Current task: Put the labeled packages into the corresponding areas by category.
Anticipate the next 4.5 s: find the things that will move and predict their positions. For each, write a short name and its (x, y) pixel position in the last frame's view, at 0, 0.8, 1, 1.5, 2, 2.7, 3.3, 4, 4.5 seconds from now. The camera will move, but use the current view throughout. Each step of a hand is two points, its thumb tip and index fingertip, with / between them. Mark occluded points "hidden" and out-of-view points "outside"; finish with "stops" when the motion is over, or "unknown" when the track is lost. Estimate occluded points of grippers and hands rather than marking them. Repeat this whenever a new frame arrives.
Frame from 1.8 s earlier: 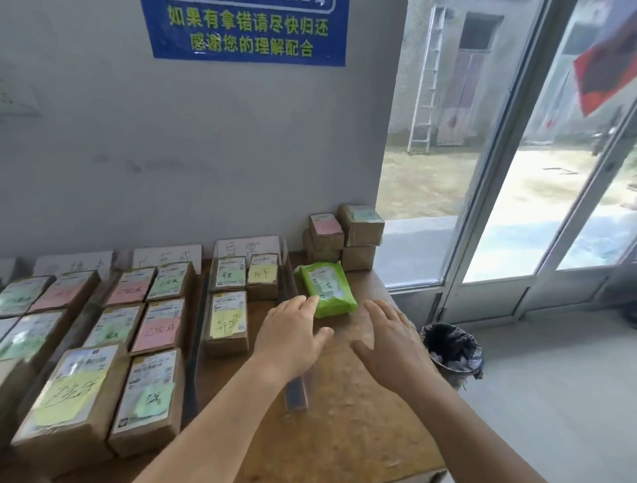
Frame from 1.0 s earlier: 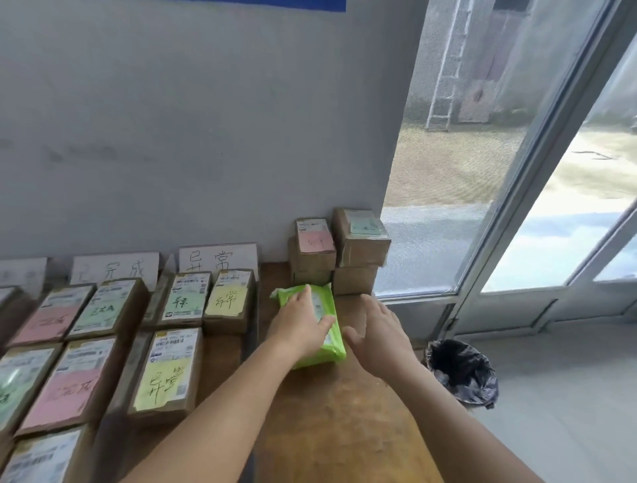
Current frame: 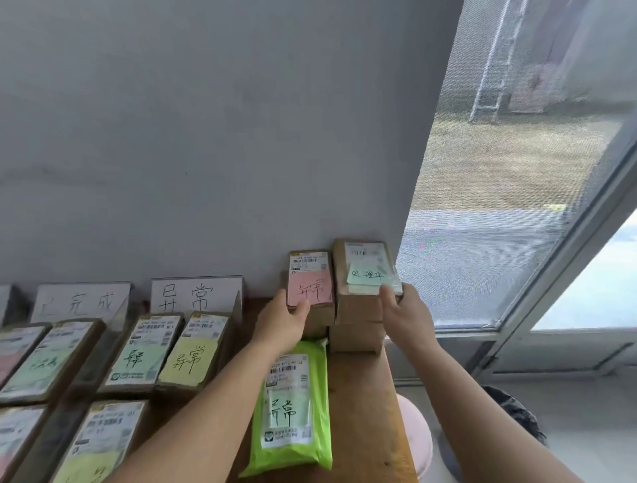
small cardboard box with pink note: (311, 283) (264, 282) (219, 304) (50, 435) outside outside outside (163, 471) (163, 471)
large cardboard box with green 处理中 note: (365, 278) (342, 268) (311, 279) (207, 365) outside outside (228, 423) (158, 379) outside
left hand: (305, 297)/(292, 292) (249, 323)/(233, 307) (198, 362)/(175, 340) outside outside outside outside outside/(49, 467) unknown
right hand: (386, 284)/(389, 291) (373, 306)/(385, 273) (310, 344)/(348, 289) outside/(261, 388) outside outside outside/(269, 467) outside/(180, 414) outside

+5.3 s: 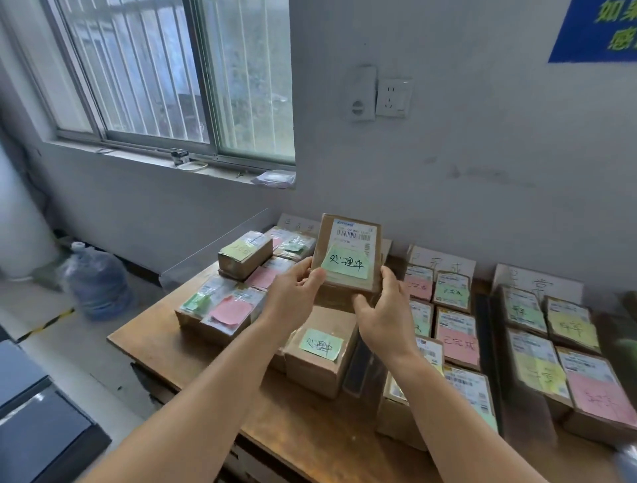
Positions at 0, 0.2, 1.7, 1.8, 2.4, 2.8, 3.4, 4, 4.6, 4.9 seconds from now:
large cardboard box with green 处理中 note: (348, 258) (340, 254) (331, 272) stops
left hand: (322, 266)/(332, 258) (315, 254)/(322, 248) (353, 287)/(357, 253) (369, 298)/(375, 262) (596, 446)/(588, 379) outside outside outside outside outside
right hand: (356, 293)/(379, 261) (345, 275)/(363, 251) (363, 297)/(395, 271) (381, 309)/(417, 283) (612, 460)/outside outside outside outside outside outside

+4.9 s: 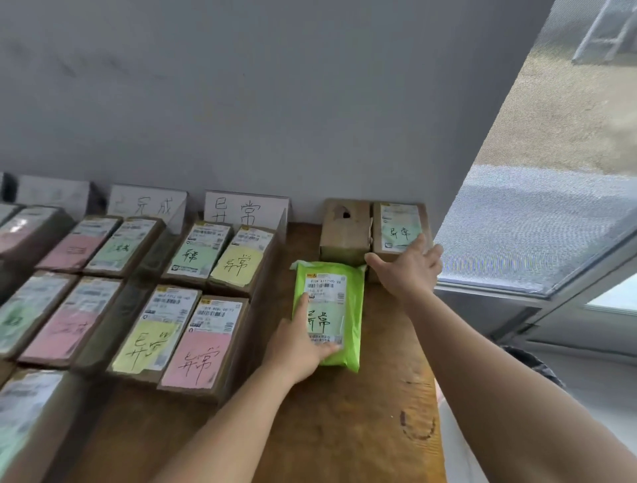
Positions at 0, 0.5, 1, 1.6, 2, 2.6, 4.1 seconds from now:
bright green mailer bag: (328, 312) (328, 311) (326, 317) (326, 317) (251, 311) (32, 418) (119, 473)
cardboard box with green 异常 note: (401, 234) (399, 234) (396, 291) (409, 299) (376, 310) (144, 432) (207, 475)
left hand: (341, 343)/(304, 289) (337, 343)/(297, 290) (341, 351)/(309, 336) (331, 370)/(310, 342) (213, 419)/(189, 348) outside outside
right hand: (368, 253)/(426, 235) (367, 250)/(424, 234) (372, 327)/(432, 287) (372, 355)/(447, 315) (277, 428)/(420, 367) outside outside

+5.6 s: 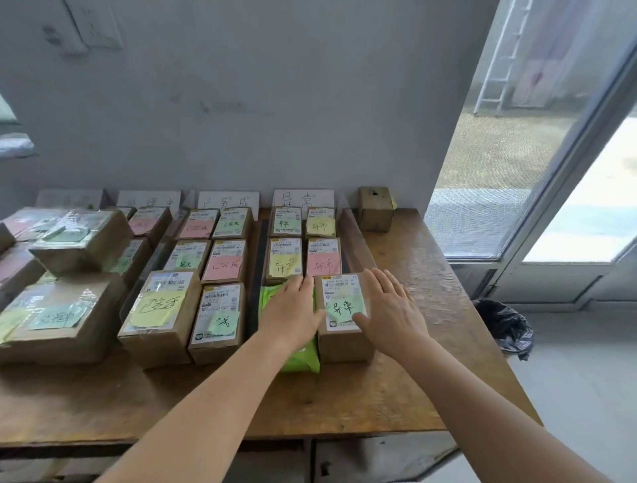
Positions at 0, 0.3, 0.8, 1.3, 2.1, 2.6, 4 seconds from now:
small cardboard box with a hole and yellow note: (375, 207) (375, 207) (375, 207) (378, 201) (389, 206) (391, 212) (239, 181)
left hand: (327, 303)/(311, 265) (361, 259)/(346, 227) (400, 219)/(384, 200) (393, 206)/(377, 193) (408, 207)/(383, 201) (394, 202)/(381, 213) (217, 187)/(217, 184)
right hand: (352, 309)/(366, 261) (379, 269)/(393, 231) (414, 229)/(421, 205) (406, 219)/(403, 208) (419, 225)/(402, 203) (409, 212)/(405, 211) (250, 193)/(257, 177)

